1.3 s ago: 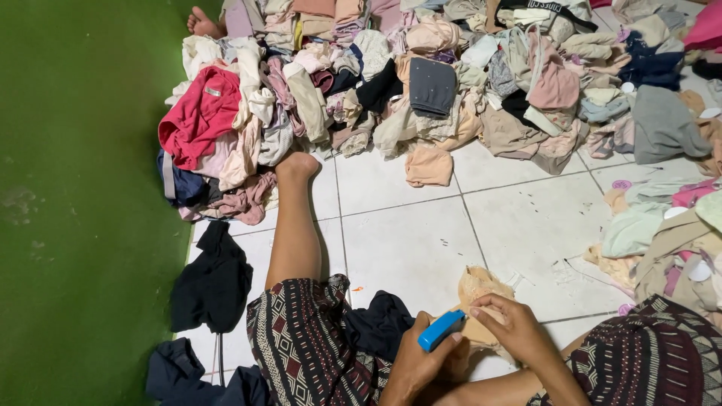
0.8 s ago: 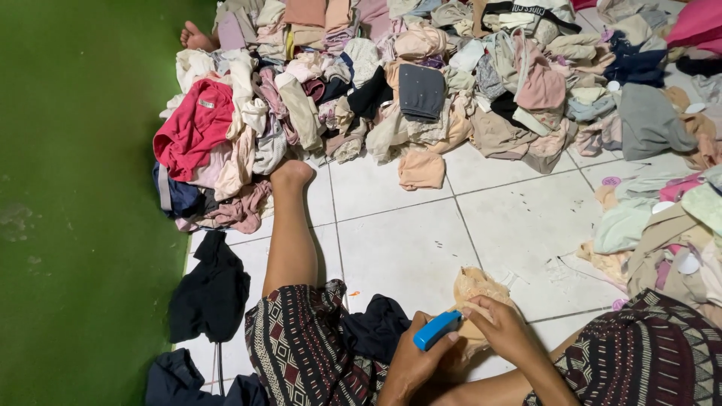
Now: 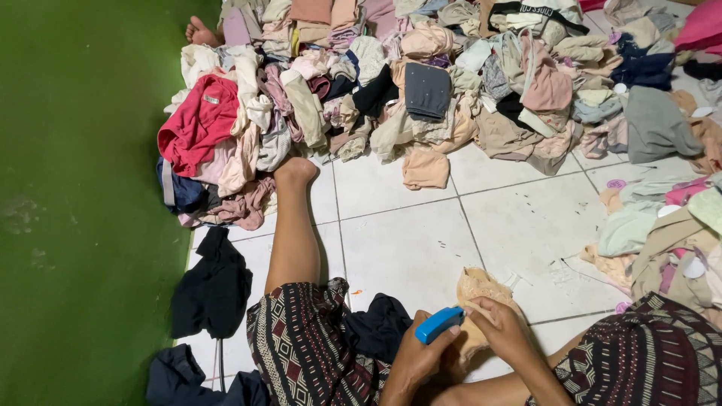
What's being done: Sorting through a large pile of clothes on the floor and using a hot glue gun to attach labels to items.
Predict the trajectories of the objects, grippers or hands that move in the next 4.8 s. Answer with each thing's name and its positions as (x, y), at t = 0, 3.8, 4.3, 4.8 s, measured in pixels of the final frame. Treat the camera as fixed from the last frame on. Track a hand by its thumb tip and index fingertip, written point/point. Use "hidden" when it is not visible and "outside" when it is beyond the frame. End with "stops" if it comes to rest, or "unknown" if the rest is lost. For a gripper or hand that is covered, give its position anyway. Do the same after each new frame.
blue tagging gun: (439, 325) (411, 300) stops
left hand: (456, 328)/(439, 332) (414, 329)/(393, 305) stops

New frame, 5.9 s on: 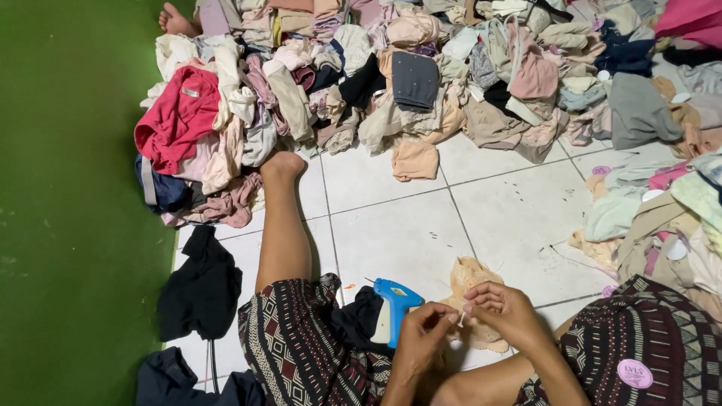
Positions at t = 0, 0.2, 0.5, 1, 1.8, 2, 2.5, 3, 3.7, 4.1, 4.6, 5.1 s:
peach lace underwear: (472, 295) (472, 295) (472, 295) (472, 295) (472, 295) (472, 295) (472, 295) (472, 295) (462, 302) (460, 303) (455, 311) (452, 311)
thin white plastic fastener strip: (461, 318) (461, 322) (464, 325) (462, 324) (504, 245) stops
left hand: (455, 317)/(455, 315) (456, 323)/(454, 320) (448, 326)/(451, 320) (446, 331)/(446, 338) (431, 318)/(433, 322) (434, 318)/(435, 322) (438, 316)/(439, 316) (442, 318)/(441, 317) (419, 298)/(424, 303) (429, 298)/(433, 302) (438, 311)/(442, 313) (436, 318)/(443, 319)
right hand: (469, 313)/(467, 298) (466, 317)/(462, 302) (468, 321)/(463, 310) (474, 327)/(467, 320) (506, 279)/(507, 264) (447, 312)/(447, 306) (443, 327)/(443, 327) (447, 329)/(447, 328) (454, 307)/(448, 293) (449, 313)/(448, 312) stops

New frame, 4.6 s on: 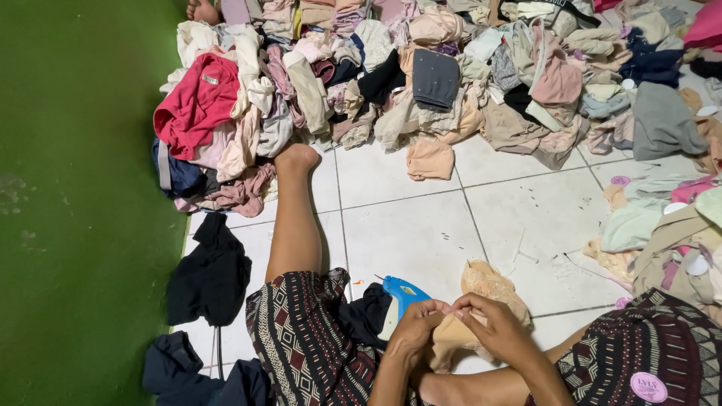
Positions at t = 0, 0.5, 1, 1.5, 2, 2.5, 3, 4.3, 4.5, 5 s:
left hand: (447, 312)/(451, 315) (445, 320)/(451, 321) (443, 322)/(449, 321) (443, 324)/(450, 322) (441, 327)/(450, 324) (443, 313)/(443, 314) (445, 308)/(445, 305) (443, 308)/(450, 312) (443, 320)/(456, 315) (446, 321)/(456, 318)

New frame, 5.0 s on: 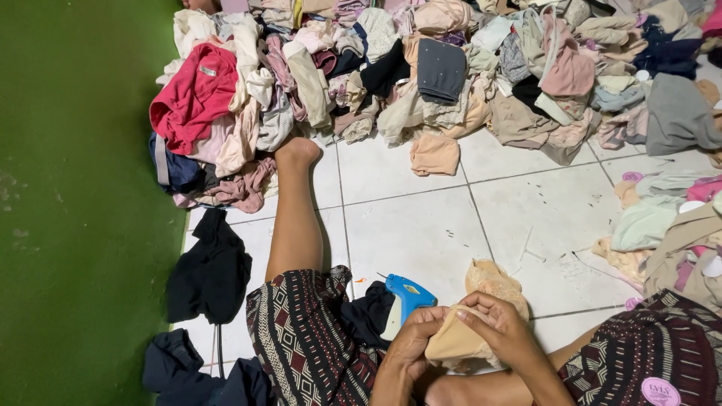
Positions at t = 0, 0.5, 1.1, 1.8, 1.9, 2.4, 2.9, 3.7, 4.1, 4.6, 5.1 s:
peach lace underwear: (470, 318) (469, 317) (470, 317) (474, 307) (474, 307) (475, 301) (476, 301) (495, 302) stops
round pink label tag: (660, 392) (660, 392) (660, 392) (660, 392) (660, 392) (660, 392) (660, 392) (660, 392) (660, 392) (665, 394) (460, 323)
left hand: (450, 322)/(460, 319) (449, 323)/(462, 317) (444, 311)/(449, 316) (448, 315)/(449, 316) (448, 316)/(449, 315) (451, 319)/(451, 318) (448, 316)/(450, 319) (459, 315)/(458, 317) (453, 308)/(455, 315) (449, 306)/(453, 311) (450, 313)/(456, 317)
right hand: (461, 317)/(457, 313) (461, 317)/(457, 313) (462, 315)/(459, 307) (460, 325)/(461, 318) (460, 326)/(461, 318) (462, 327)/(464, 323) (461, 331)/(462, 328) (467, 324)/(469, 322) (557, 346)/(562, 333) outside/(683, 383) (460, 336)/(467, 311)

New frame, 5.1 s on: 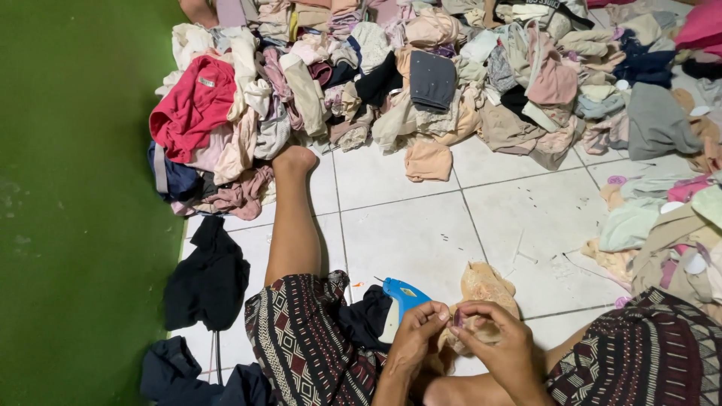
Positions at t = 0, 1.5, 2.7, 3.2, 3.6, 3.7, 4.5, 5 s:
round pink label tag: (458, 320) (455, 315) (459, 320) (455, 318) (455, 318) (455, 320) (448, 327) (447, 331)
left hand: (448, 312)/(453, 316) (449, 308)/(449, 314) (457, 319)/(454, 323) (451, 324)/(448, 329) stops
right hand: (457, 335)/(464, 310) (468, 325)/(461, 309) (464, 330)/(464, 317) (461, 334)/(460, 323) (457, 331)/(459, 325) stops

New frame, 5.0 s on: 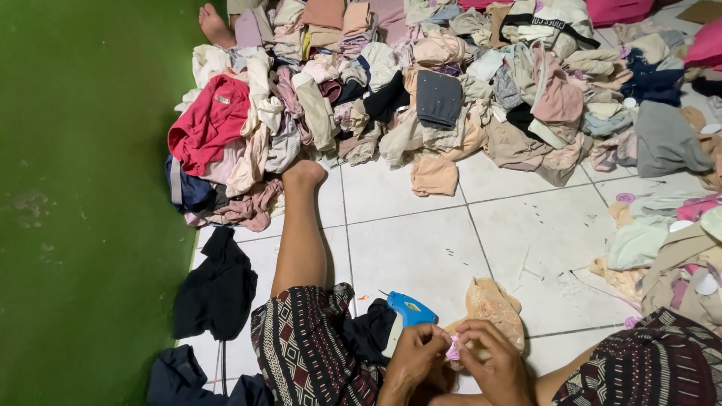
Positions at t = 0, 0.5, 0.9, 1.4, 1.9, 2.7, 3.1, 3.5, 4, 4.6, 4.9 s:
blue tagging gun: (412, 311) (412, 311) (412, 311) (412, 311) (412, 311) (412, 311) (412, 311) (412, 311) (412, 311) (417, 310) (398, 306)
peach lace underwear: (492, 311) (492, 311) (495, 322) (490, 345) hidden hidden hidden hidden hidden hidden hidden
round pink label tag: (453, 348) (453, 343) (453, 351) (435, 350) hidden hidden hidden hidden hidden hidden hidden
dark navy underwear: (371, 332) (371, 332) (371, 332) (371, 332) (371, 332) (371, 332) (371, 332) (388, 326) (398, 342) (492, 337) (488, 325)
left hand: (446, 341)/(450, 344) (445, 337)/(444, 341) (447, 341)/(451, 338) (410, 335)/(409, 340) (391, 312)/(394, 306) (356, 299)/(364, 299) (419, 343)/(407, 329) (372, 341)/(367, 318) (368, 347)/(368, 338) (430, 343)/(401, 316) (415, 333)/(403, 317)
right hand: (460, 350)/(461, 345) (463, 345)/(463, 342) (443, 384)/(445, 334) (534, 352)/(512, 307) (721, 212)/(706, 184) (310, 156)/(302, 141) (605, 380)/(614, 356) (610, 377)/(624, 356) (573, 369)/(577, 340) (509, 324)/(488, 330) (501, 314)/(483, 309)

